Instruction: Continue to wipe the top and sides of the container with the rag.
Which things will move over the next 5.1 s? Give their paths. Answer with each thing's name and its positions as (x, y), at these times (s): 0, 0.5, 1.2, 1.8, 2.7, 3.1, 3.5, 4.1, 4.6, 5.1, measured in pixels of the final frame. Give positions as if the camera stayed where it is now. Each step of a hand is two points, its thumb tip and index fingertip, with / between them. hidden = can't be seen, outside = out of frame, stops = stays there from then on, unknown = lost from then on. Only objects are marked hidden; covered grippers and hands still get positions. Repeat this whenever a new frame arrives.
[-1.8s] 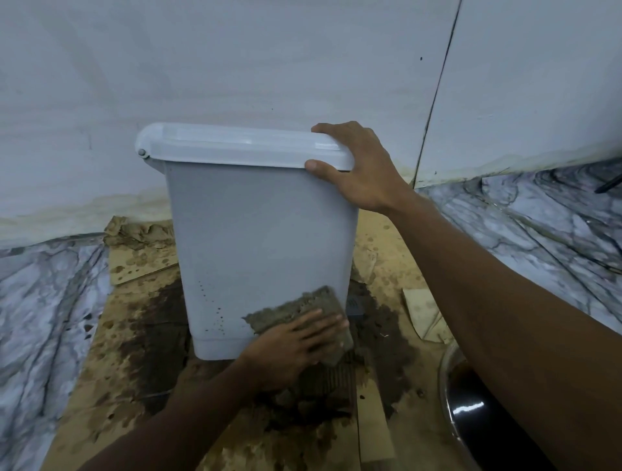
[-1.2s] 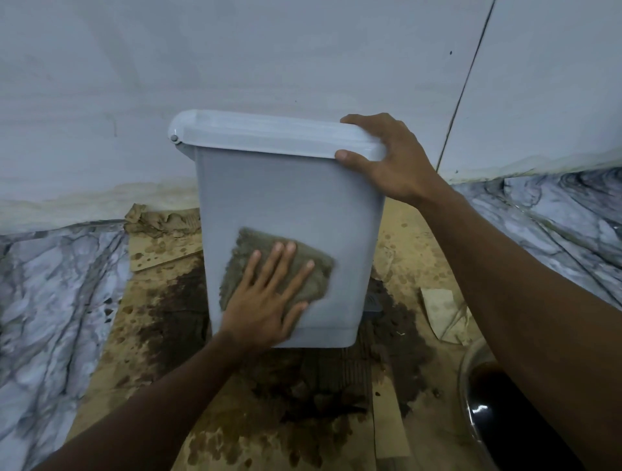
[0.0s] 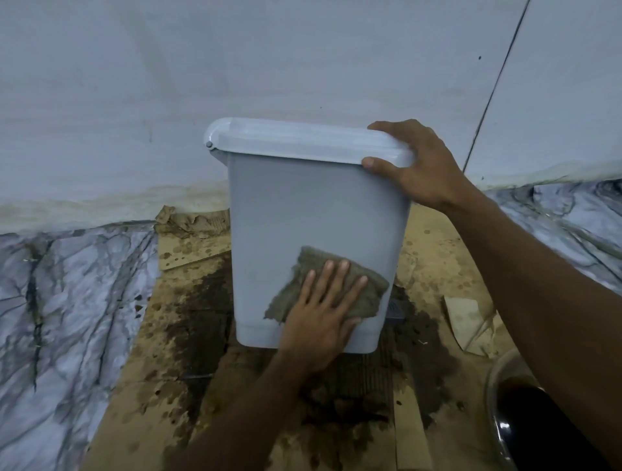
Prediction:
white pedal bin with lid: (313, 233) (312, 233) (312, 233) (316, 234) (318, 233) (316, 231) (316, 232) (320, 232) (318, 248) (296, 300)
dirty grey-brown rag: (327, 286) (283, 293) (361, 225) (268, 197) (269, 263) (309, 202) (332, 297) (256, 180) (269, 166) (221, 237)
left hand: (357, 312)/(356, 273) (308, 322)/(312, 282) (392, 259)/(395, 213) (283, 197)/(256, 158) (305, 267)/(272, 232) (358, 212)/(330, 169) (345, 330)/(364, 297) (231, 163)/(221, 155) (319, 120)/(324, 138) (267, 213)/(268, 171)
right hand: (364, 157)/(371, 127) (365, 157)/(371, 127) (367, 157)/(373, 130) (369, 156)/(372, 128) (373, 154)/(379, 128) (375, 157)/(378, 131) (375, 157)/(380, 130) (376, 156)/(381, 131) (374, 189)/(381, 154) (339, 321)/(342, 186)

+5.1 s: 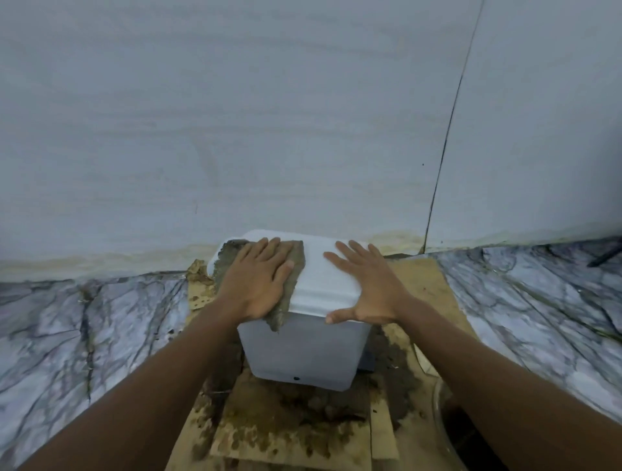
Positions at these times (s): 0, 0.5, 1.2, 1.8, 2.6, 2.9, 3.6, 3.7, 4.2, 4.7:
white pedal bin with lid: (301, 309) (320, 324) (327, 297) (325, 296) (293, 308) (303, 317) (328, 323) (329, 322) (316, 291) (318, 277)
dirty grey-brown rag: (262, 274) (281, 288) (291, 251) (298, 246) (260, 251) (269, 261) (310, 270) (311, 268) (286, 229) (294, 249)
left hand: (288, 261)/(287, 240) (309, 288)/(315, 255) (321, 240)/(314, 226) (326, 236)/(321, 225) (281, 243)/(281, 226) (291, 258)/(287, 238) (320, 275)/(322, 253) (318, 270)/(321, 249) (297, 232)/(305, 217) (308, 260)/(299, 233)
right hand: (324, 317)/(326, 248) (324, 355)/(355, 286) (353, 308)/(354, 246) (348, 288)/(355, 241) (263, 298)/(298, 249) (312, 335)/(314, 265) (308, 326)/(336, 269) (325, 330)/(334, 269) (317, 250)/(325, 224) (324, 210)/(330, 200)

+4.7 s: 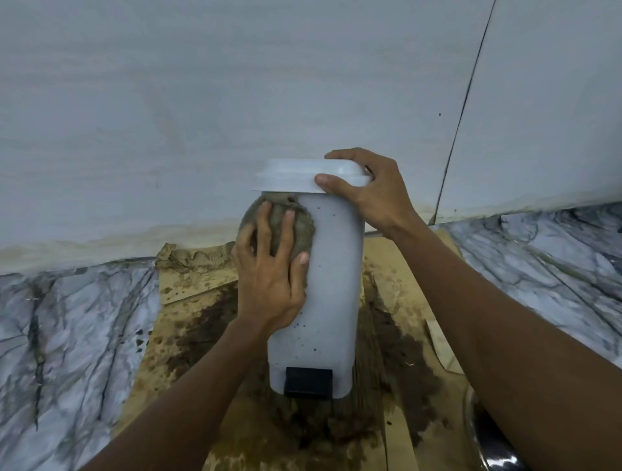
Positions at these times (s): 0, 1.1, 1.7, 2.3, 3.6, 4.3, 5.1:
white pedal bin with lid: (315, 272) (318, 265) (317, 264) (322, 259) (313, 259) stops
dirty grey-brown rag: (278, 233) (315, 310) (291, 267) (276, 329) (349, 311) (333, 287) (294, 214)
left hand: (299, 248)/(285, 210) (330, 368)/(355, 354) (305, 277)/(299, 238) (279, 337)/(263, 301) (353, 351)/(355, 318) (350, 315)/(358, 265) (291, 194)/(266, 182)
right hand: (320, 174)/(328, 159) (339, 183)/(336, 162) (336, 177)/(336, 157) (344, 174)/(344, 155) (332, 177)/(335, 158) stops

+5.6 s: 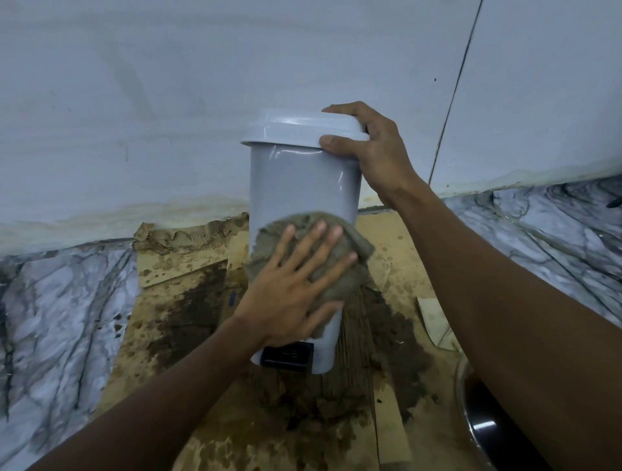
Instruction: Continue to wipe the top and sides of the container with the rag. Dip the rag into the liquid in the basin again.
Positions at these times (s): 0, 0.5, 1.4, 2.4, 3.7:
white pedal bin with lid: (303, 235) (303, 240) (293, 298) (288, 287) (288, 287)
dirty grey-brown rag: (313, 262) (285, 253) (358, 413) outside outside
left hand: (339, 296)/(347, 245) (311, 259)/(264, 211) (358, 442)/(330, 378) outside outside/(504, 468)
right hand: (323, 142)/(328, 120) (324, 149)/(327, 124) (323, 362)/(316, 272) outside outside

